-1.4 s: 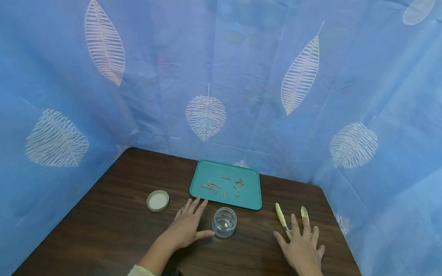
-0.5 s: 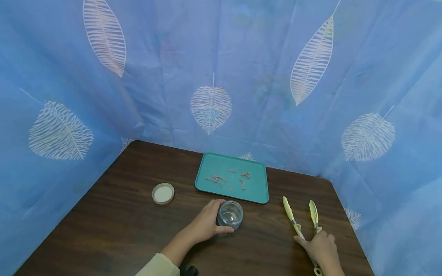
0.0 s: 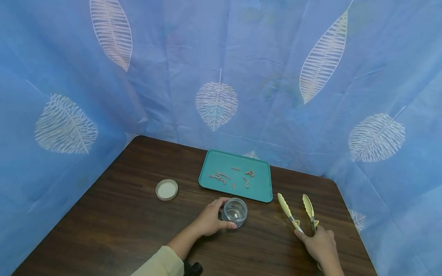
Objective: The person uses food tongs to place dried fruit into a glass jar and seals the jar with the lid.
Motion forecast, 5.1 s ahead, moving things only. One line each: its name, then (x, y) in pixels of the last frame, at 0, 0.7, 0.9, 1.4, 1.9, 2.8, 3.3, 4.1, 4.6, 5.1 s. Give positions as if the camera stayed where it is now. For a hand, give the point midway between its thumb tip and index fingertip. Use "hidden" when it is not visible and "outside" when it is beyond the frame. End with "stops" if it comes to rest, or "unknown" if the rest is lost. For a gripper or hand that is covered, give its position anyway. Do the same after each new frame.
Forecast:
yellow-tipped metal tongs: (304, 224) (273, 206) (268, 205) (265, 203) (265, 203) (270, 211) (268, 221) (266, 231) (269, 231) (272, 217)
curved dried fruit strip: (247, 182) (247, 182) (247, 182) (248, 182) (246, 181) (248, 183) (243, 191) (239, 206) hidden hidden
right hand: (310, 231) (283, 212) (278, 211) (275, 209) (275, 209) (280, 219) (279, 231) (278, 242) (281, 240) (281, 224)

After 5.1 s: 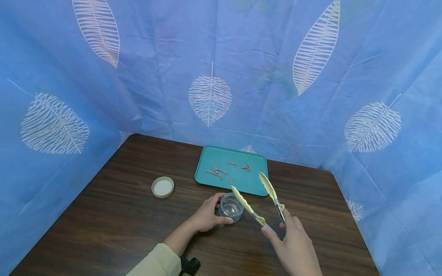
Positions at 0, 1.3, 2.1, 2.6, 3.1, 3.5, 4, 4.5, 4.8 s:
yellow-tipped metal tongs: (268, 212) (258, 192) (248, 192) (247, 190) (249, 192) (253, 196) (257, 202) (262, 214) (261, 219)
short dried fruit strip: (231, 181) (231, 181) (231, 180) (231, 179) (232, 178) (234, 178) (236, 181) (238, 190) (235, 194)
right hand: (277, 218) (267, 197) (258, 197) (257, 196) (259, 198) (262, 202) (266, 209) (271, 222) (270, 227)

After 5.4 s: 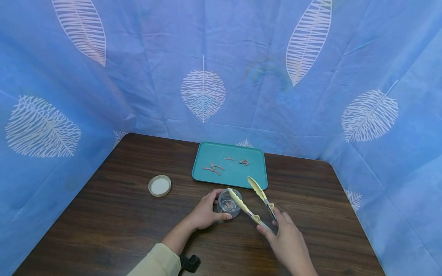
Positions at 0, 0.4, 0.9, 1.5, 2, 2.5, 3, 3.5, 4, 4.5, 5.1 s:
yellow-tipped metal tongs: (262, 212) (266, 199) (265, 187) (262, 181) (261, 178) (263, 179) (264, 181) (262, 189) (258, 199) (257, 210) (258, 222)
dried fruit strip: (246, 163) (246, 163) (246, 163) (246, 163) (246, 163) (247, 163) (247, 164) (244, 167) (238, 171) (233, 179) (230, 189)
right hand: (271, 217) (274, 205) (273, 191) (270, 185) (271, 182) (272, 184) (273, 187) (271, 196) (265, 203) (267, 218) (269, 231)

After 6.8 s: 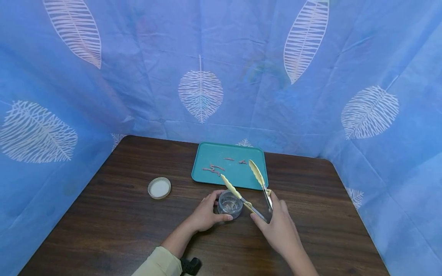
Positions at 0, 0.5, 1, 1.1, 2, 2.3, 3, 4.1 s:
yellow-tipped metal tongs: (257, 198) (251, 185) (245, 182) (244, 182) (237, 184) (239, 184) (244, 186) (262, 207)
dried fruit strip: (218, 174) (218, 174) (218, 174) (218, 174) (216, 173) (217, 173) (222, 170) (231, 187)
right hand: (267, 203) (261, 192) (255, 189) (255, 189) (248, 189) (249, 190) (256, 194) (273, 217)

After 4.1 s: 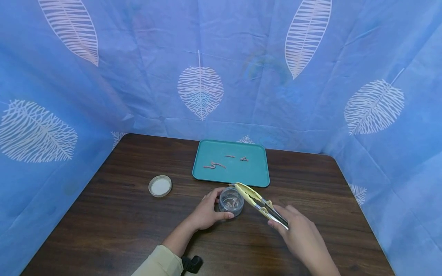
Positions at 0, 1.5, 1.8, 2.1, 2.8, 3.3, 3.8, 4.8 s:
yellow-tipped metal tongs: (263, 205) (252, 182) (248, 180) (245, 178) (240, 178) (239, 177) (242, 178) (254, 192)
long dried fruit strip: (220, 165) (220, 165) (220, 165) (220, 165) (220, 165) (218, 163) (220, 162) (228, 167)
right hand: (274, 215) (263, 190) (259, 186) (256, 184) (251, 183) (250, 184) (253, 185) (265, 200)

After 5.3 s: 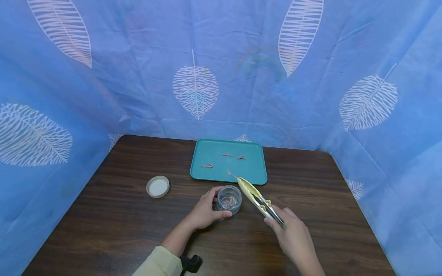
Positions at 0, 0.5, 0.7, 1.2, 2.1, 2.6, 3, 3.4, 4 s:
yellow-tipped metal tongs: (263, 205) (265, 213) (266, 216) (266, 221) (263, 211) (259, 201) (254, 188) (244, 176) (239, 172)
long dried fruit strip: (233, 176) (231, 183) (231, 186) (230, 198) hidden hidden hidden hidden hidden
right hand: (271, 213) (275, 222) (276, 225) (276, 229) (273, 218) (269, 207) (263, 194) (255, 183) (250, 177)

